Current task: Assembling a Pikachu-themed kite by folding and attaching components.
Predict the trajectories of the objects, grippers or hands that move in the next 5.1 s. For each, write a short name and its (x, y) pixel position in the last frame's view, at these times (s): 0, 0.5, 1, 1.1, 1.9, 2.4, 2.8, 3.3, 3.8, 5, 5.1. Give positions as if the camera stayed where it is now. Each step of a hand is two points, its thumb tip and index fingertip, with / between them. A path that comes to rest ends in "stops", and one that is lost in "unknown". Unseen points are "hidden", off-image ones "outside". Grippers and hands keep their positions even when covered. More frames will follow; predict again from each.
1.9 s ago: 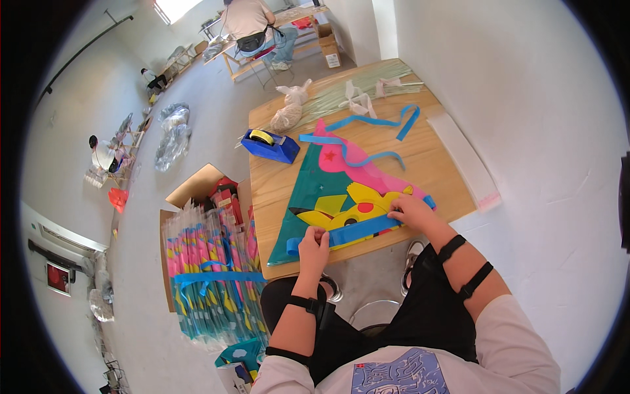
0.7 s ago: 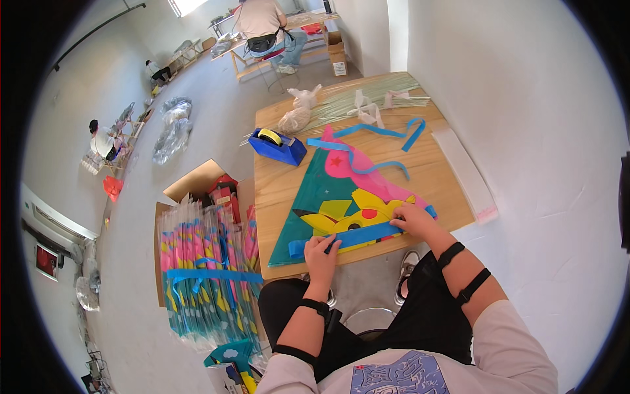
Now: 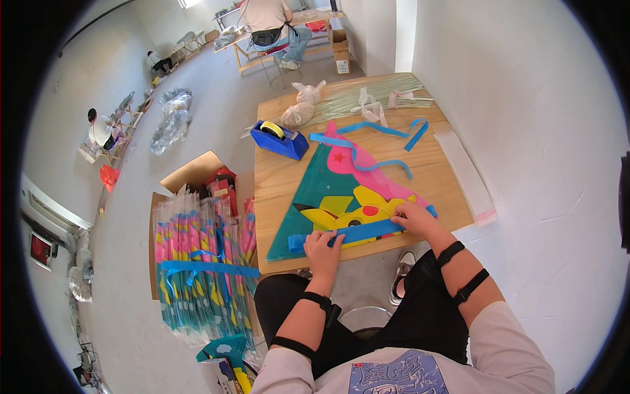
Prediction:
left hand: (343, 237)/(335, 235) (341, 238)/(332, 236) (341, 239)/(334, 238) (341, 239)/(334, 237) (342, 239)/(336, 237) (288, 229)/(281, 235) (291, 240)/(284, 247) (293, 244)/(287, 246) (291, 247)/(288, 239) (297, 255)/(297, 248) (298, 257)/(297, 245)
right hand: (392, 221)/(397, 219) (392, 221)/(396, 218) (391, 222)/(395, 218) (391, 222)/(395, 217) (384, 245)/(394, 215) unknown

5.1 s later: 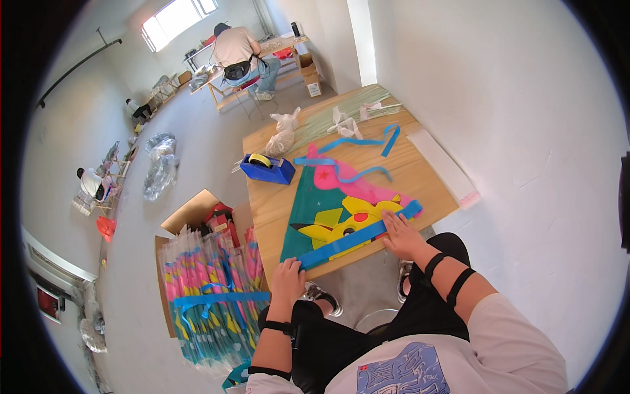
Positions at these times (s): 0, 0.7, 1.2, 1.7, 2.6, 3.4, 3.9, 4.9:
left hand: (303, 273)/(300, 261) (343, 279)/(334, 245) (323, 275)/(315, 247) (328, 272)/(318, 246) (305, 272)/(308, 258) (305, 272)/(306, 259) (339, 280)/(330, 245) (346, 269)/(343, 246)
right hand: (384, 240)/(385, 215) (381, 242)/(381, 217) (384, 240)/(382, 217) (389, 232)/(384, 218) (395, 234)/(387, 223) (393, 231)/(388, 226) stops

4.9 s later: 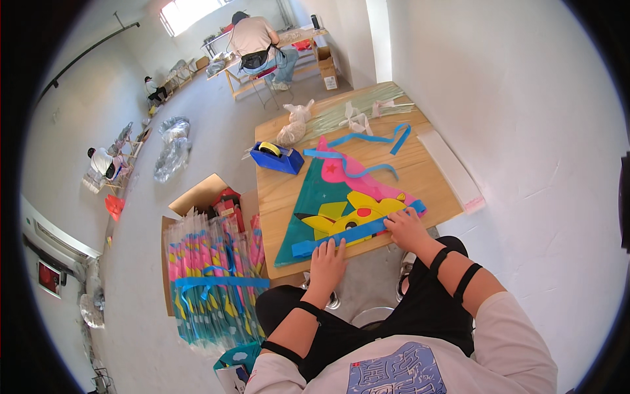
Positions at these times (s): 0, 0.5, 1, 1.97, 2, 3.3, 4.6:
left hand: (345, 262)/(344, 239) (338, 252)/(342, 240) (340, 249)/(344, 238) (337, 245)/(342, 236) (337, 244)/(341, 235) (323, 226)/(317, 224) (339, 229)/(324, 210)
right hand: (393, 233)/(388, 226) (399, 227)/(391, 220) (399, 229)/(391, 223) (394, 222)/(391, 220) (393, 221)/(390, 219) (387, 207)/(386, 202) (380, 204)/(387, 202)

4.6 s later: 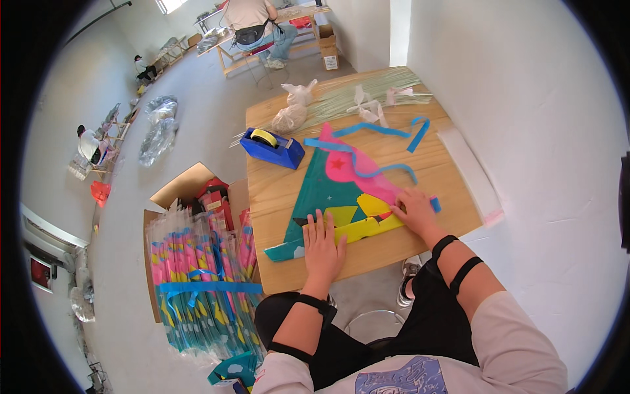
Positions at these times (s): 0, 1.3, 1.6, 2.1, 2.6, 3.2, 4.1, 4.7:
right hand: (392, 208)/(400, 207) (399, 229)/(407, 200) (375, 243)/(377, 214) (402, 225)/(409, 200) (407, 222)/(415, 194) stops

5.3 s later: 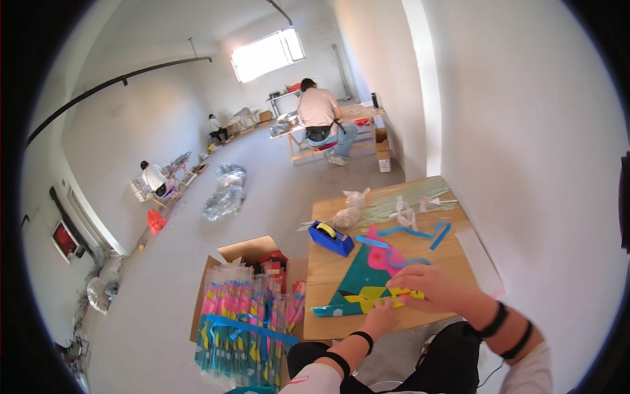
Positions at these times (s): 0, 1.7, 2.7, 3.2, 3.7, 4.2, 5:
left hand: (391, 321)/(388, 305) (395, 335)/(389, 302) (399, 334)/(392, 301) (404, 334)/(398, 302) (403, 331)/(399, 302) (394, 332)/(387, 304) (391, 327)/(387, 311)
right hand: (399, 304)/(391, 290) outside outside/(545, 386) (418, 350)/(417, 343) (395, 271)/(391, 268) (560, 370)/(566, 345) (399, 276)/(398, 269)

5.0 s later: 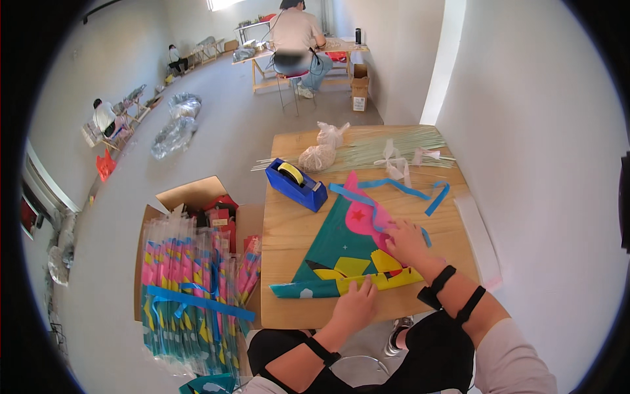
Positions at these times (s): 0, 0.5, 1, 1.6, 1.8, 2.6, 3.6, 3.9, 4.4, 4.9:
long blue ribbon: (392, 206) (401, 196) (376, 182) (394, 176) (387, 199) stops
right hand: (389, 242)/(387, 233) (412, 205)/(411, 198) (396, 178)/(387, 172) (368, 176)/(361, 162) (352, 187)/(347, 184) (357, 214)/(342, 205) (359, 200)/(356, 198) stops

